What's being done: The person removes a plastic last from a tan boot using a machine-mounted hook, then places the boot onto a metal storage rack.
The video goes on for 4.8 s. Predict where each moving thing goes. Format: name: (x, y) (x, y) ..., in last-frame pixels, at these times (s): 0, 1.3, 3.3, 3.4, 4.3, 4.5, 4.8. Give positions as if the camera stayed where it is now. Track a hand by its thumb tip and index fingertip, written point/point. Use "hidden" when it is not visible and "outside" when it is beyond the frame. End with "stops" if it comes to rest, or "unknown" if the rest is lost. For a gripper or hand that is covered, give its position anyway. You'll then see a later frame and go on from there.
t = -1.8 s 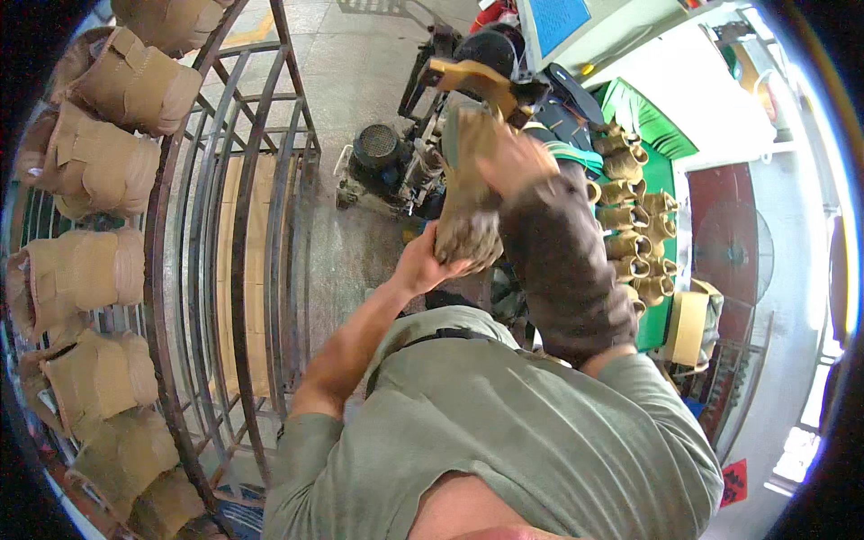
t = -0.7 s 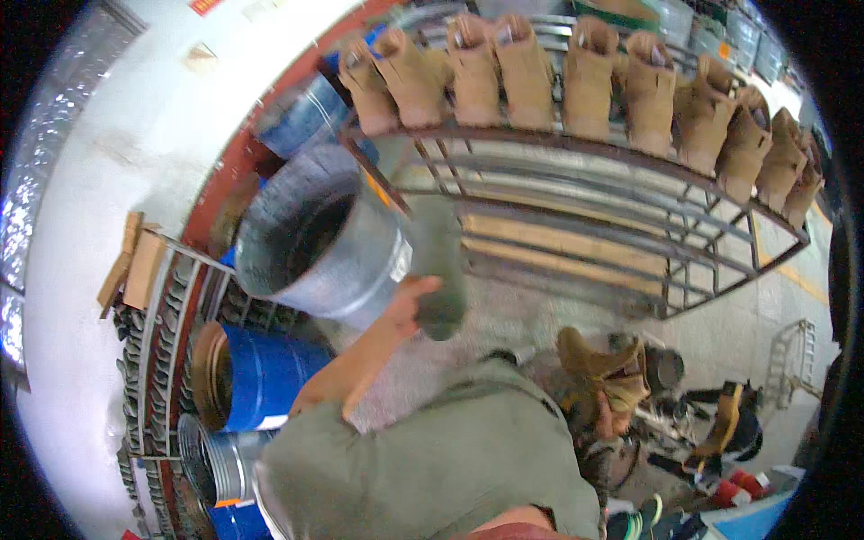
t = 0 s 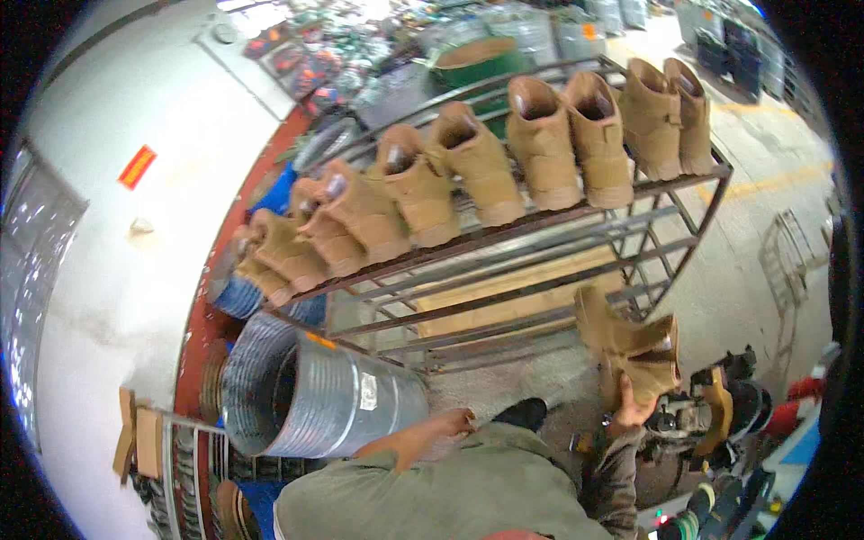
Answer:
tan boot: (629, 348) (670, 211) stops
tan boot: outside outside (652, 435) (651, 435) (637, 430) (627, 431) (634, 424)
left hand: (472, 429)/(468, 421) (515, 365)/(514, 365) (607, 465)/(633, 425) (611, 465)/(635, 428) (620, 447)/(638, 424) (614, 450)/(637, 425) (612, 454)/(635, 421)
right hand: (625, 380)/(638, 367) outside (710, 402)/(713, 410) (714, 397)/(718, 402) (690, 388)/(707, 383) (676, 392)/(702, 382) (646, 407)/(691, 394)

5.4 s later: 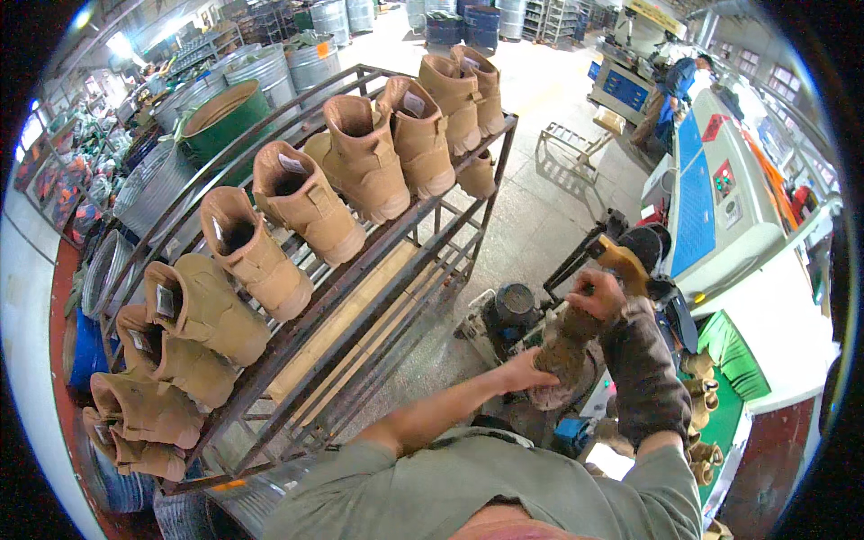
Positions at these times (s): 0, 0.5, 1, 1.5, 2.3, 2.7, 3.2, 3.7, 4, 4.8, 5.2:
tan boot: (567, 351) (553, 355) (536, 390) (551, 421) (448, 199) (442, 195) stops
gray-green plastic last: hidden hidden (573, 325) (582, 345) (361, 454) hidden hidden hidden hidden hidden hidden
tan boot: (655, 492) (655, 492) (655, 492) (655, 492) (655, 492) (655, 492) (655, 492) (651, 515) (641, 504) (654, 428) (578, 370)
left hand: (555, 378)/(555, 357) (544, 374)/(545, 349) (481, 404)/(493, 384) (580, 347)/(584, 348) (392, 484)/(365, 453) (296, 475)/(283, 478) (455, 396)/(457, 382) (493, 401)/(501, 389) (502, 411)/(506, 393) (602, 414)/(612, 405) (536, 428)/(540, 373)
right hand: (572, 298)/(581, 291) (557, 300)/(566, 297) (536, 414)/(565, 389) (553, 429)/(570, 413) (451, 209)/(464, 195) (427, 230)/(449, 207) (552, 398)/(556, 383) (633, 506)/(642, 509) (642, 501)/(638, 507) (707, 405)/(699, 395) (637, 327)/(613, 319)

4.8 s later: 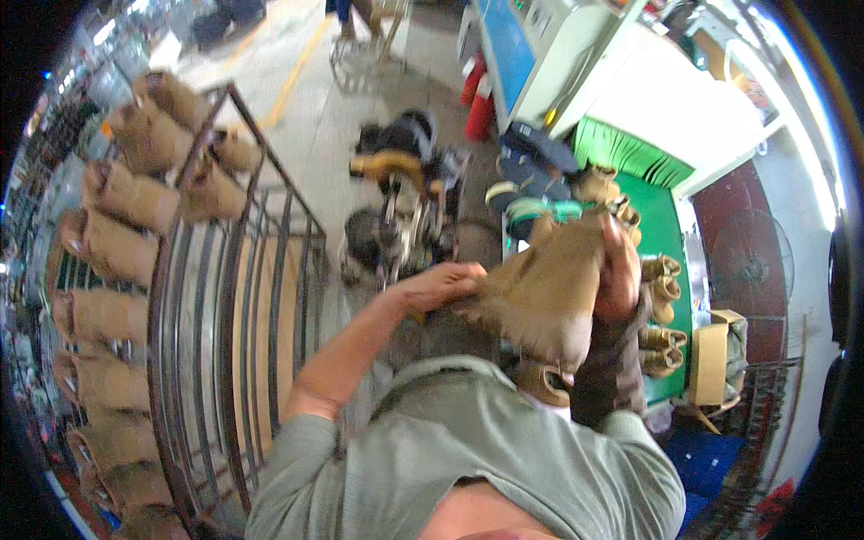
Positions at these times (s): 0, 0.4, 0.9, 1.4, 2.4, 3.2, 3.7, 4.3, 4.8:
tan boot: (543, 290) (408, 274) (387, 248) (389, 246) (376, 271) (393, 277) (411, 277) (469, 300) (292, 303)
gray-green plastic last: hidden hidden hidden hidden hidden hidden (401, 196) (416, 234) (318, 302)
left hand: (476, 299)/(489, 281) (415, 350)/(386, 294) (399, 290)/(389, 263) (394, 284)/(388, 260) (391, 307)/(386, 285) (422, 298)/(414, 271) (416, 328)/(400, 293) (399, 235)/(418, 234) (366, 362)/(331, 308)
right hand: (603, 232)/(585, 225) (456, 189)/(430, 195) (378, 171)/(394, 162) (381, 183)/(384, 169) (365, 248)/(364, 200) (355, 208)/(393, 177) (398, 244)/(420, 199) (465, 321)/(473, 298) (367, 277)/(356, 262)

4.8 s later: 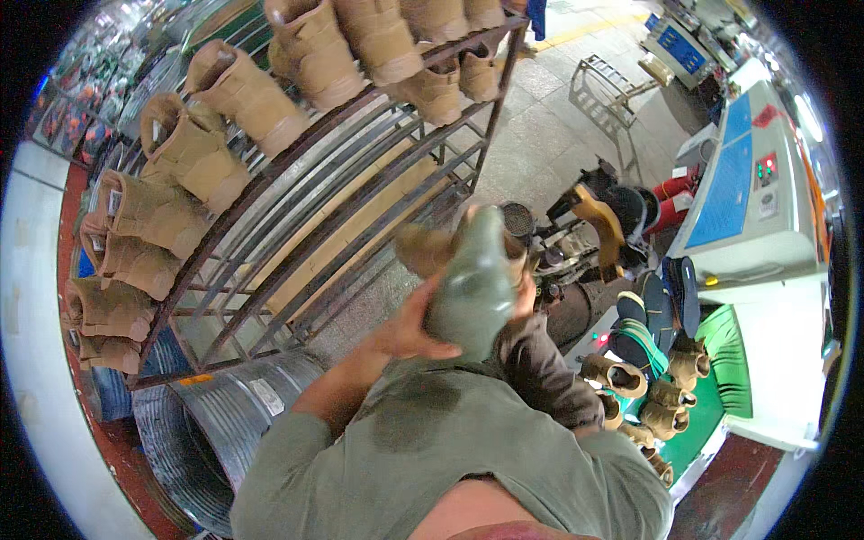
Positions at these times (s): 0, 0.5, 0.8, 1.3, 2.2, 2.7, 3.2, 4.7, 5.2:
tan boot: (432, 250) (393, 130) stops
gray-green plastic last: (473, 283) (238, 379) (161, 410) hidden hidden hidden hidden hidden hidden
tan boot: (604, 481) (604, 481) (604, 481) (604, 481) (621, 485) (582, 360) (547, 289) (533, 271) (524, 278)
left hand: (453, 355)/(462, 285) (254, 406)/(257, 375) (170, 422)/(171, 401) (383, 322)/(384, 316) (548, 366)/(557, 360) (514, 368)/(552, 336) (514, 336)/(519, 286) (513, 300)/(526, 263) (500, 307)/(512, 264)
right hand: (497, 278)/(498, 256) (400, 134)/(428, 106) (439, 173)/(458, 145) (566, 360)/(582, 347) (630, 492)/(622, 498) (657, 344)/(646, 324) (599, 251)/(602, 251) (568, 222)/(587, 214) (532, 250)/(581, 223)

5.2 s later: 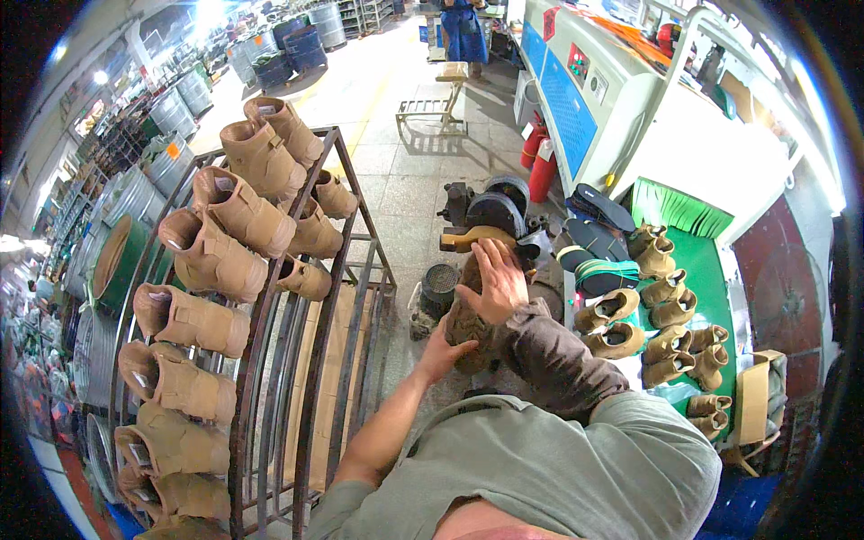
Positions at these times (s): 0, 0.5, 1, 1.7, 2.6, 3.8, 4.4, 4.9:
tan boot: (474, 310) (480, 315) (488, 322) (512, 378) (298, 327) (293, 310) stops
gray-green plastic last: hidden hidden hidden (499, 292) (350, 526) hidden hidden hidden
tan boot: (707, 424) (707, 424) (707, 424) (707, 424) (707, 424) (707, 424) (694, 439) (653, 349)
left hand: (478, 344)/(461, 310) (494, 347)/(471, 312) (505, 340)/(477, 312) (460, 318)/(489, 315) outside/(355, 516) (456, 392)/(458, 380) (495, 386)/(491, 372) (630, 327)/(632, 332)
right hand: (464, 289)/(479, 242) (462, 275)/(483, 242) (456, 275)/(453, 251) (523, 390)/(528, 369) (310, 326)/(309, 313) (695, 393)/(702, 393) (705, 437)/(703, 441) (697, 333)/(693, 337)

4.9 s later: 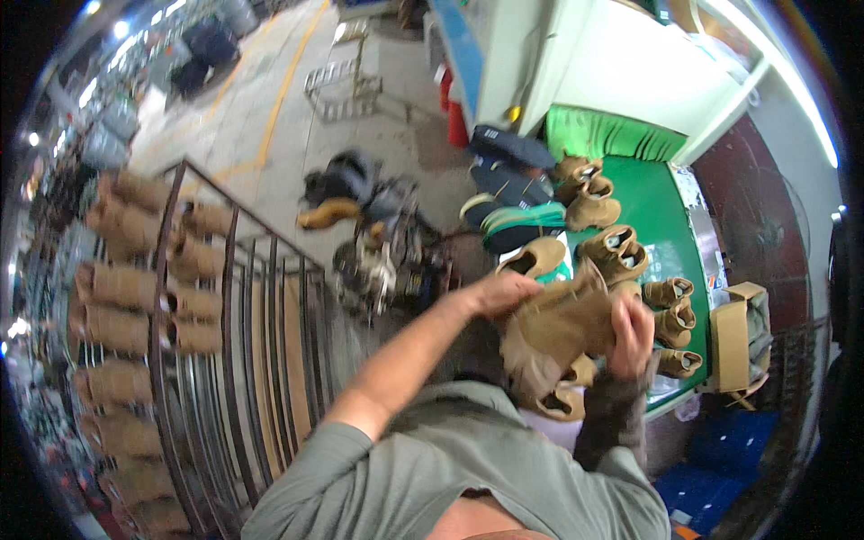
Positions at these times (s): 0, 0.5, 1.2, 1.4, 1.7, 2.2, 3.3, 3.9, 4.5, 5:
tan boot: (556, 331) (371, 314) (356, 285) (349, 286) (347, 280) (325, 345) hidden (342, 346) (348, 304) (344, 293)
left hand: (535, 296)/(542, 299) (372, 377)/(345, 329) (365, 311)/(346, 289) (360, 320)/(340, 293) (341, 328)/(325, 305) (316, 352)/(294, 359) (321, 268)/(300, 286) (336, 347)/(314, 356) (338, 357)/(330, 327) (363, 332)/(356, 304)
right hand: (615, 312)/(612, 315) (379, 231)/(376, 225) (331, 213)/(339, 200) (332, 223)/(335, 215) (346, 160)/(346, 139) (425, 27)/(436, 16) outside (377, 118)/(370, 102) (424, 175)/(418, 153) (318, 232)/(323, 219)

